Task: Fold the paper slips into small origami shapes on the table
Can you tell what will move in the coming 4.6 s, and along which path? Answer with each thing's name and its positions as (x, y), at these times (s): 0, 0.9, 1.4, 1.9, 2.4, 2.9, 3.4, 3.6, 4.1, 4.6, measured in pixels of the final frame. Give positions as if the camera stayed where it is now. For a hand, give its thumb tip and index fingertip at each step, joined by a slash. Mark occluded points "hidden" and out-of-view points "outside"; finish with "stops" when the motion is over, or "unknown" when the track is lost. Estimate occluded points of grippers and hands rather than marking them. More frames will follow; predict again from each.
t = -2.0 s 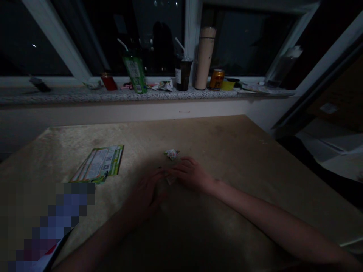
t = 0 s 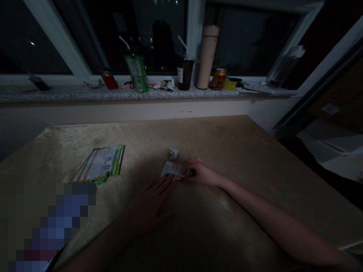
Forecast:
left hand: (174, 212)/(178, 181) (174, 211)/(177, 180) (176, 210)/(178, 180) (172, 207)/(177, 180) (175, 206)/(179, 181) stops
right hand: (180, 183)/(183, 177) (177, 172)/(182, 171) (178, 172)/(183, 171) (177, 172)/(183, 171) (178, 172)/(182, 170) (182, 176)/(178, 169) (181, 200)/(175, 178) (182, 200)/(175, 179) (184, 193)/(176, 178) (192, 179)/(182, 174)

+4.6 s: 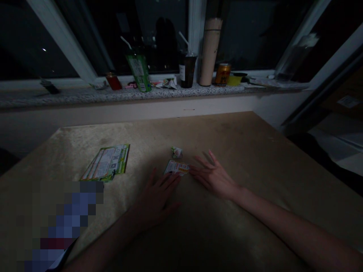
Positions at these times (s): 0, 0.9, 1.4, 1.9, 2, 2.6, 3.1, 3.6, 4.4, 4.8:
printed white and green paper slip: (178, 168) (178, 168) (177, 170) (180, 173) (181, 174) (184, 182) (179, 185) (182, 180) (183, 185) (184, 183)
left hand: (180, 203)/(183, 179) (174, 205)/(180, 179) (174, 202)/(180, 180) (174, 200)/(180, 179) (174, 201)/(181, 180) (172, 185)/(176, 182) (177, 188)/(175, 167) (174, 182)/(168, 167) (175, 187)/(179, 187) (179, 199)/(182, 189)
right hand: (196, 177)/(186, 172) (194, 182)/(187, 177) (192, 188)/(184, 176) (191, 190)/(184, 180) (189, 195)/(182, 180) (191, 176)/(187, 184) (186, 184)/(187, 182) (189, 183)/(187, 179) (191, 184)/(187, 183) (190, 189)/(190, 186)

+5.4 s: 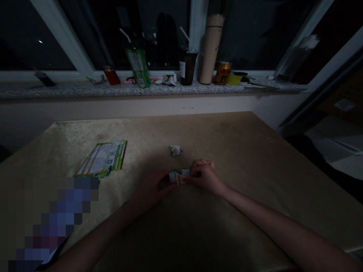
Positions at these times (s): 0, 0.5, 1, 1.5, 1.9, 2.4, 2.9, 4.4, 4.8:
left hand: (174, 185)/(174, 177) (172, 180)/(175, 177) (179, 205)/(185, 183) (178, 207)/(185, 182) (179, 208)/(186, 183) (175, 208)/(184, 184) (175, 198)/(179, 185) (172, 200)/(181, 184) (165, 197)/(174, 185)
right hand: (183, 180)/(190, 179) (184, 179)/(190, 179) (183, 178)/(190, 179) (184, 179)/(190, 179) (185, 178)/(188, 173) (188, 191)/(182, 184) (185, 194)/(180, 184) (197, 187)/(191, 186) (197, 187)/(191, 185)

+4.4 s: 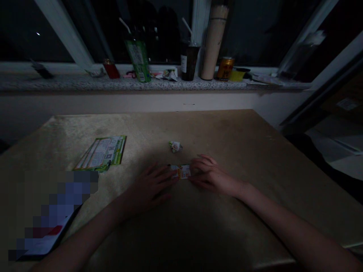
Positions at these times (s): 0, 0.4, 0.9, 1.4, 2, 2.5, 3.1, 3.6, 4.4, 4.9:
printed white and green paper slip: (180, 172) (180, 172) (180, 173) (179, 180) (178, 177) (182, 175) (181, 172) stops
left hand: (171, 196)/(180, 180) (164, 192)/(173, 181) (174, 180)/(178, 165) (170, 183)/(179, 176) (167, 180)/(178, 179) (171, 200)/(181, 184) (171, 208)/(181, 182) (171, 213)/(182, 184) (170, 208)/(181, 180) (172, 208)/(182, 185)
right hand: (196, 183)/(190, 182) (195, 183)/(189, 181) (188, 184)/(182, 183) (185, 187)/(177, 180) (188, 186)/(185, 187) (191, 191)/(191, 184) (188, 179)/(192, 176) (187, 175)/(192, 175) stops

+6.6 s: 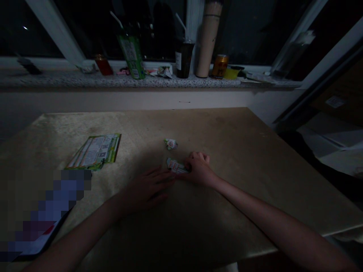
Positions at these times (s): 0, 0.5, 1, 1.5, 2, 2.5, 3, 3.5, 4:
printed white and green paper slip: (176, 167) (176, 167) (176, 167) (176, 168) (177, 169) (176, 169) (177, 169) (178, 175) (173, 177)
left hand: (167, 196)/(178, 183) (169, 196)/(178, 183) (168, 197)/(178, 182) (167, 196)/(177, 182) (165, 196)/(177, 182) (167, 194)/(176, 184) (167, 194)/(177, 182) (166, 192)/(174, 177) (167, 188)/(171, 170)
right hand: (175, 176)/(188, 171) (176, 175)/(190, 172) (179, 174)/(191, 168) (185, 174)/(193, 168) (190, 172)/(192, 168) (185, 175)/(190, 169) (190, 174)/(179, 169) (187, 193)/(176, 176) (185, 190)/(176, 183)

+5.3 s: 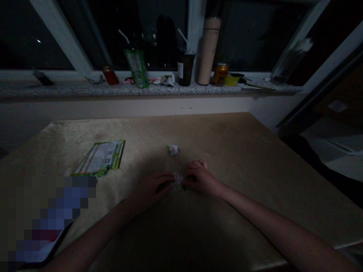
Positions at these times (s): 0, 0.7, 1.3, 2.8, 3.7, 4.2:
left hand: (171, 186)/(176, 180) (172, 183)/(177, 177) (174, 182)/(176, 175) (177, 211)/(176, 187) (176, 210)/(176, 187) (170, 211)/(172, 186)
right hand: (181, 185)/(185, 181) (182, 182)/(183, 176) (184, 192)/(175, 191) (184, 189)/(178, 186) (195, 189)/(187, 185) (197, 190)/(189, 185)

